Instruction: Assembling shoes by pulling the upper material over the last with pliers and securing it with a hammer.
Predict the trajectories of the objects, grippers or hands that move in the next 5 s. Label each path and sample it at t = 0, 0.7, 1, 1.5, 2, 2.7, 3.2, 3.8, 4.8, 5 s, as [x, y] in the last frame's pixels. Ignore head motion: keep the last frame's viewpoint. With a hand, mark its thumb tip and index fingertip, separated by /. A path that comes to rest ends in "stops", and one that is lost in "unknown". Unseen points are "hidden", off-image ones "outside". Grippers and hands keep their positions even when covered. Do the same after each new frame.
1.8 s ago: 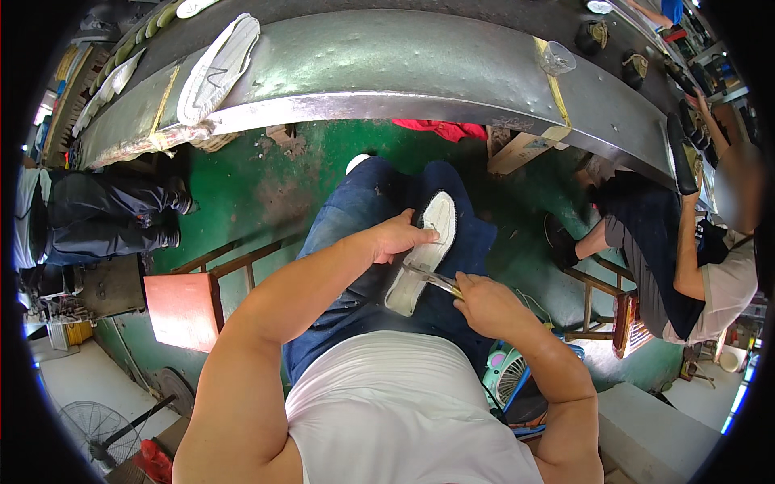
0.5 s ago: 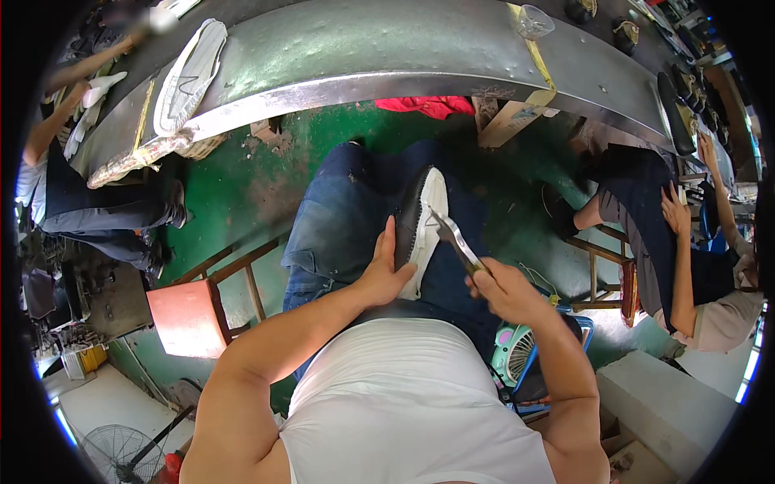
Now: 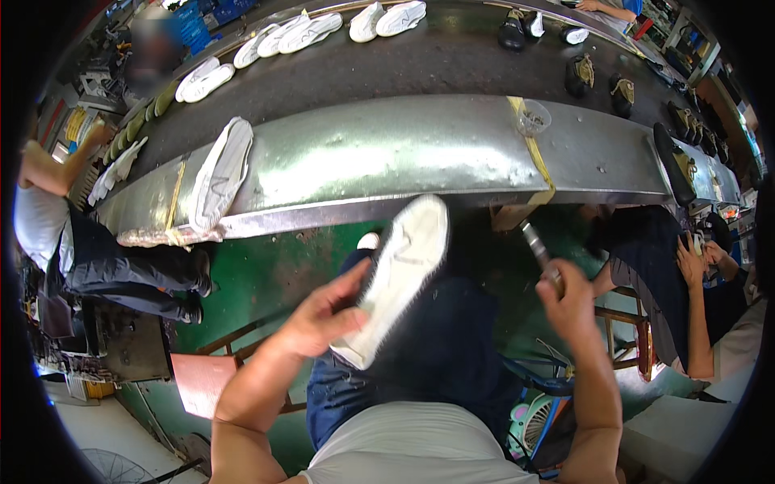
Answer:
metal lasting pliers: [539, 250] [580, 140] [585, 154] [577, 148] [576, 157] [474, 280] [461, 345] [428, 317] [443, 321] [471, 269]
black shoe with white insole: [394, 278] [398, 42] [409, 48] stops
white shoe on a last: [401, 18] [401, 18] [401, 18] [401, 4] [402, 235] [424, 343] [407, 334] [397, 335] [402, 330] [428, 331]
left hand: [367, 316]/[368, 266] [366, 39]/[366, 36] [398, 14]/[381, 13] outside/[397, 4] [389, 275]/[373, 206] [461, 320]/[458, 291] [411, 311]/[408, 274] [392, 299]/[395, 274] [401, 305]/[396, 270] [420, 345]/[416, 303]
right hand: [537, 287]/[552, 265] [583, 157]/[598, 148] [585, 171]/[601, 160] [578, 168]/[594, 155] [576, 175]/[593, 157] [472, 308]/[478, 297] [464, 377]/[460, 365] [431, 340]/[434, 339] [448, 347]/[453, 349] [463, 299]/[466, 303]

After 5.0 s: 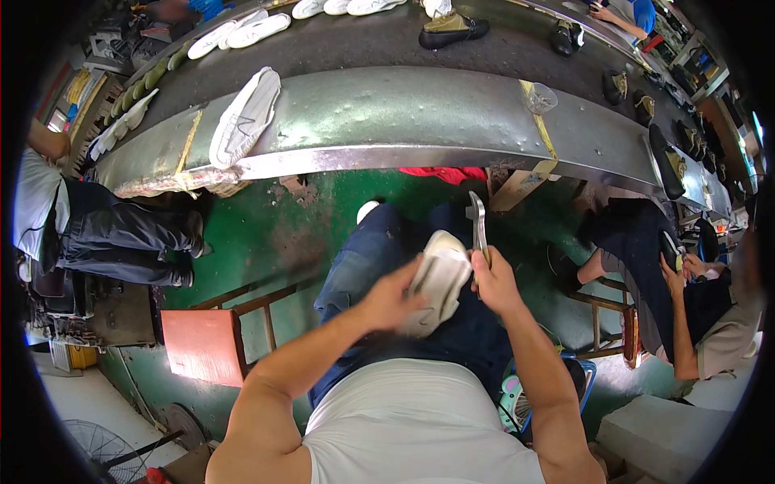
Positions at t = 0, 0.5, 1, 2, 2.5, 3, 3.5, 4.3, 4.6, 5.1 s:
metal lasting pliers: [480, 227] [478, 231] [474, 242] [441, 316] [453, 314] [472, 298] [461, 282] [490, 300] [475, 304] [463, 293]
white shoe on a last: [436, 284] [454, 300] [430, 285] [437, 289] [440, 284] [441, 285] [434, 290] [436, 258] [429, 296] [435, 297]
left hand: [428, 298]/[425, 258] [442, 293]/[441, 281] [419, 287]/[419, 275] [401, 278]/[418, 283] [414, 279]/[417, 269] [428, 298]/[440, 271] [415, 306]/[402, 286] [454, 236]/[440, 212] [440, 287]/[438, 269] [425, 280]/[417, 289]
right hand: [472, 255]/[472, 261] [476, 258]/[478, 260] [440, 273]/[460, 265] [457, 336]/[462, 330] [469, 339]/[472, 311] [478, 322]/[482, 322] [466, 297]/[475, 299] [480, 323]/[478, 317] [480, 329]/[478, 318] [471, 313]/[478, 320]

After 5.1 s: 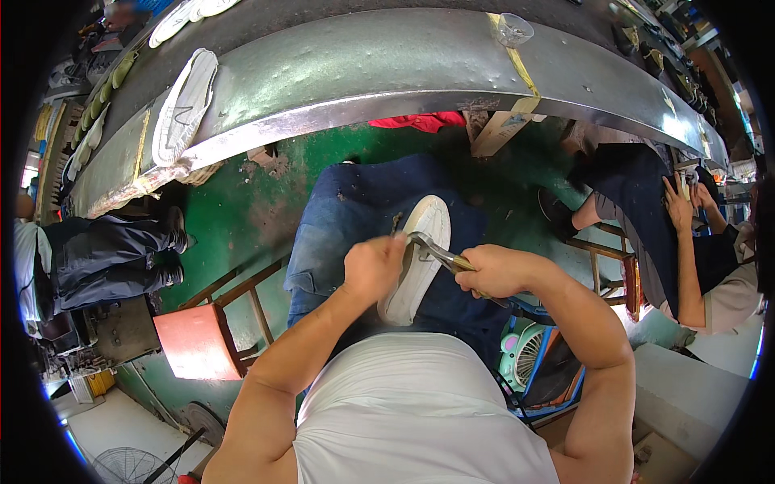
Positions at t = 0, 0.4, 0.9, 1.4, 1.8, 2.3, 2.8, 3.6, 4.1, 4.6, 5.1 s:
metal lasting pliers: [443, 255] [421, 256] [437, 270] [433, 222] [429, 280] [440, 293] [452, 297] [455, 260] stops
white shoe on a last: [415, 260] [400, 248] [406, 255] [406, 257] [404, 257] [410, 257] [413, 256] [330, 47] outside outside outside
white shoe on a last: [184, 106] [184, 106] [184, 106] [184, 106] [184, 106] [184, 106] [184, 106] [184, 106] [184, 106] [201, 129] [377, 249]
left hand: [402, 243]/[394, 253] [396, 226]/[402, 216] [410, 227]/[410, 222] [419, 239]/[410, 233] [419, 237]/[413, 229] [415, 263]/[398, 224] [410, 293]/[384, 246] [315, 61]/[317, 43] [322, 4]/outside [189, 72]/[206, 59] [370, 212]/[362, 185]
right hand: [455, 279]/[464, 284] [424, 279]/[432, 281] [439, 278]/[430, 284] [443, 241]/[457, 251] [448, 299]/[448, 282] [457, 313]/[463, 304] [468, 313]/[470, 321] [464, 275]/[456, 290] [470, 264]/[457, 281] [466, 266]/[455, 284] [457, 290]/[458, 281]

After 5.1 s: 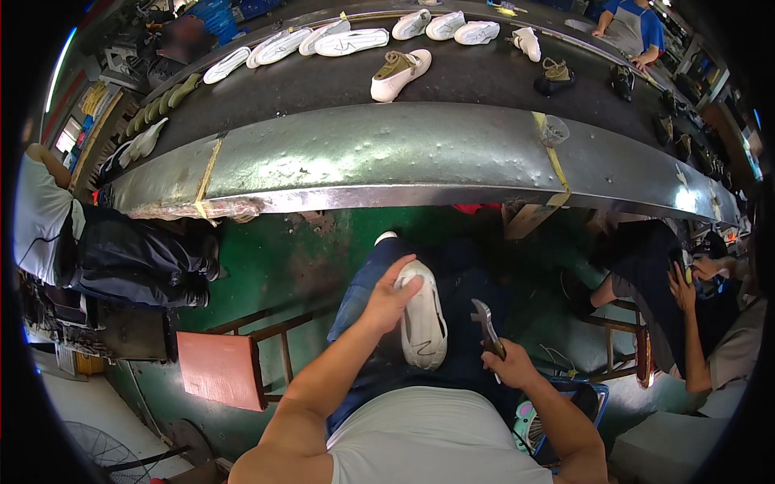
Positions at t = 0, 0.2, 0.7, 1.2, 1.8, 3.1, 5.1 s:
metal lasting pliers: [488, 330] [490, 335] [485, 331] [486, 329] [485, 331] [462, 318] [485, 335]
white shoe on a last: [401, 74] [401, 74] [401, 74] [412, 66] [405, 313] [432, 324] [412, 282]
white shoe on a last: [421, 315] [373, 261] [267, 144] stops
left hand: [422, 282]/[415, 258] [355, 234]/[342, 197] [316, 118]/[315, 84] [395, 70]/[390, 79] [412, 252]/[414, 267] [433, 311]/[441, 266] [424, 311]/[386, 228]
right hand: [485, 356]/[485, 349] [483, 357]/[486, 355] [481, 349]/[479, 356] [481, 346]/[478, 353] [482, 352]/[479, 352] [462, 344]/[462, 344] [483, 359]/[478, 353]

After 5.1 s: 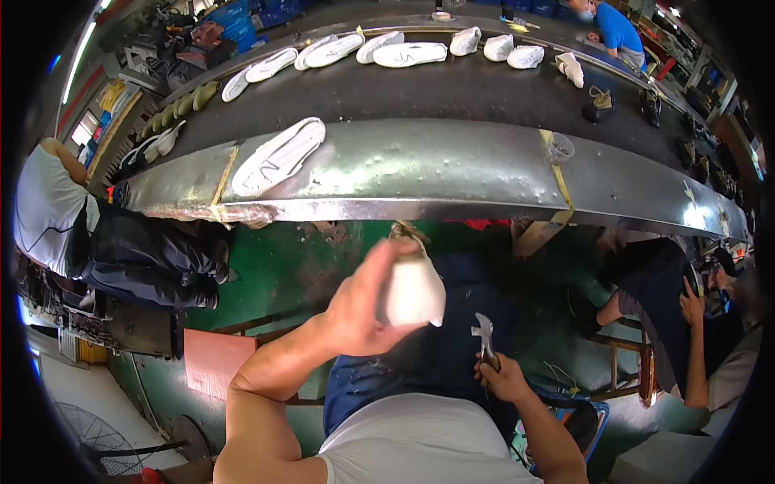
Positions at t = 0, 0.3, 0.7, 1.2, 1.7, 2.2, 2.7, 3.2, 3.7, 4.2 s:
metal lasting pliers: [486, 342] [482, 336] [487, 328] [485, 304] [484, 309] [481, 304] [478, 332] [477, 330] [471, 340] [468, 334]
white shoe on a last: [409, 284] [432, 135] [515, 58] [520, 90] stops
white shoe on a last: [409, 54] [409, 54] [409, 54] [409, 54] [442, 38] [437, 45] [387, 145] [447, 154] [436, 320] [439, 324]
white shoe on a last: [378, 46] [378, 46] [378, 46] [378, 46] [415, 29] [405, 44] [346, 117] [341, 133] stops
left hand: [421, 313]/[384, 231] [437, 140]/[443, 83] [516, 76]/[526, 51] [440, 68]/[434, 60] [406, 50]/[387, 53] [411, 73]/[383, 68] [347, 190]/[334, 151] [434, 148]/[422, 122] [438, 304]/[440, 263] [438, 300]/[443, 276]
right hand: [482, 366]/[478, 359] [480, 356]/[474, 354] [485, 344]/[476, 343] [484, 318]/[474, 321] [482, 295]/[474, 300] [480, 314]/[468, 320] [475, 350]/[466, 352] [472, 347]/[465, 348] [469, 368]/[466, 360] [464, 354]/[458, 351]

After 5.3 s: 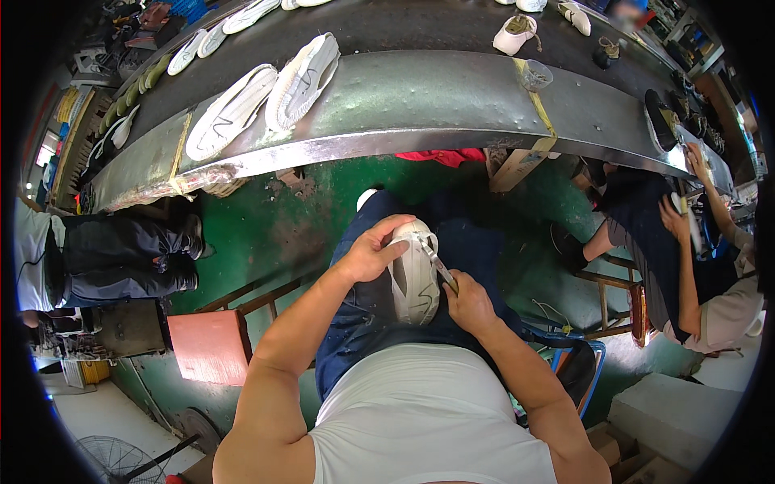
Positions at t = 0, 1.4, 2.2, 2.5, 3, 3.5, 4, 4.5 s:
metal lasting pliers: [440, 266] [476, 250] [440, 304] [462, 280] [475, 250] [492, 269] [494, 280] [457, 292]
white shoe on a last: [413, 272] [435, 275] [436, 269] [443, 264] [442, 265] [438, 267] [421, 268] [434, 279]
left hand: [405, 247]/[413, 219] [414, 297]/[424, 251] [404, 267]/[409, 264] [422, 277]/[417, 255] [436, 289]/[447, 262] [419, 303]/[412, 257] [454, 232]/[448, 197] [417, 275]/[418, 270]
right hand: [446, 288]/[451, 272] [468, 283]/[475, 274] [456, 325]/[457, 309] [475, 302]/[479, 278] [473, 279]/[478, 278] [488, 290]/[484, 295] [484, 301]/[487, 294] [472, 316]/[471, 302]

